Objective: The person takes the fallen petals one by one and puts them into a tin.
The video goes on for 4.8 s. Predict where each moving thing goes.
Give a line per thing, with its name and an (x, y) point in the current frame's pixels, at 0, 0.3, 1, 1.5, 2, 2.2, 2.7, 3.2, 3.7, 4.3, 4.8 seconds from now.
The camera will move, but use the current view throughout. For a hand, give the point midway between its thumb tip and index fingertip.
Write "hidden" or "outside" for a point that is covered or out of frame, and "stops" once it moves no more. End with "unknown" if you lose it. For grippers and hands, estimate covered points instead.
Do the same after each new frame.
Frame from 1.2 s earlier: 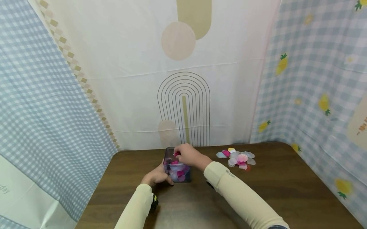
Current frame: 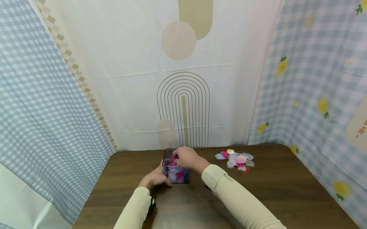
white petal: (231, 163) (231, 163) (231, 163) (231, 163) (231, 163) (231, 163) (231, 163) (228, 163) (229, 162) (217, 154) (203, 153)
left hand: (172, 173) (172, 172) (174, 167) stops
right hand: (176, 160) (176, 160) (175, 161) (175, 158) (212, 147) (233, 153) (230, 166) (231, 166) (230, 164) (217, 154) (203, 151)

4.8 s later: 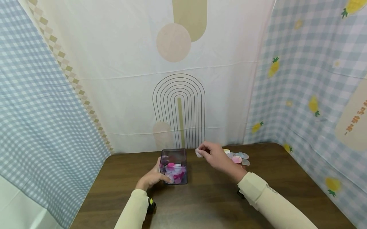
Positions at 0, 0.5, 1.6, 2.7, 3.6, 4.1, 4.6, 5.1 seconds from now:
white petal: (198, 153) (188, 153) (174, 159) hidden (178, 163) stops
right hand: (198, 152) (188, 152) (173, 159) (174, 156) (218, 151) (233, 154) (228, 156) (219, 157)

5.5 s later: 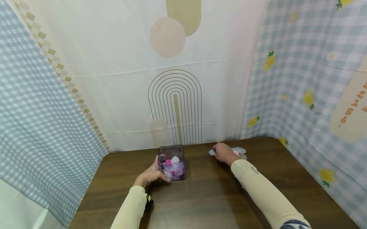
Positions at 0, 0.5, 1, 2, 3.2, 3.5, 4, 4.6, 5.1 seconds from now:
light blue petal: (212, 152) (212, 152) (212, 152) (212, 153) (198, 146) (194, 149) (176, 148) (168, 155) (169, 159)
right hand: (216, 153) (217, 154) (217, 155) (217, 154) (204, 148) (199, 150) (183, 149) (175, 155) (175, 157)

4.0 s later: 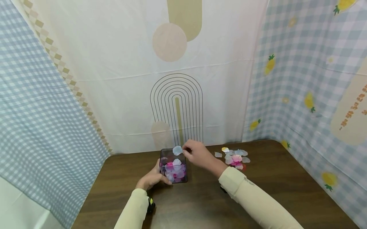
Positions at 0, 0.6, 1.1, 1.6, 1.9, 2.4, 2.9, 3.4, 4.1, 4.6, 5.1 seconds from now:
light blue petal: (178, 150) (170, 157) (170, 161) (175, 169) (177, 170) (180, 171) stops
right hand: (184, 151) (176, 157) (177, 160) (178, 161) (179, 162) (175, 160) (176, 153) (223, 144) (226, 155) (224, 156) (226, 159)

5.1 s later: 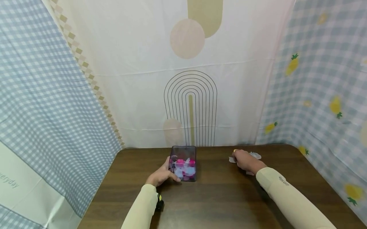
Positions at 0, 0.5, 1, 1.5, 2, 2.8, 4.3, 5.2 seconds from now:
pale translucent petal: (237, 159) (236, 158) (236, 155) (220, 150) (206, 150) (187, 153) (184, 158) (186, 163)
right hand: (237, 161) (238, 159) (235, 152) (220, 148) (206, 151) (187, 153) (185, 156) (241, 151)

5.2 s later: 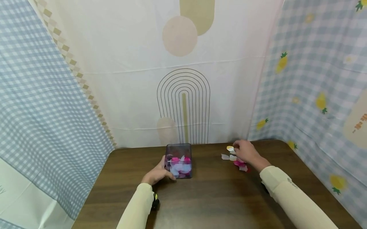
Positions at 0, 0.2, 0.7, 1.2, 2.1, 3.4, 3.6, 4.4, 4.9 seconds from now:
pale translucent petal: (225, 157) (225, 157) (225, 157) (224, 156) (225, 158) (203, 145) (201, 146) (180, 152) (178, 156)
right hand: (234, 147) (235, 149) (230, 152) (226, 154) (228, 156) (201, 144) (200, 143) (180, 151) (179, 154)

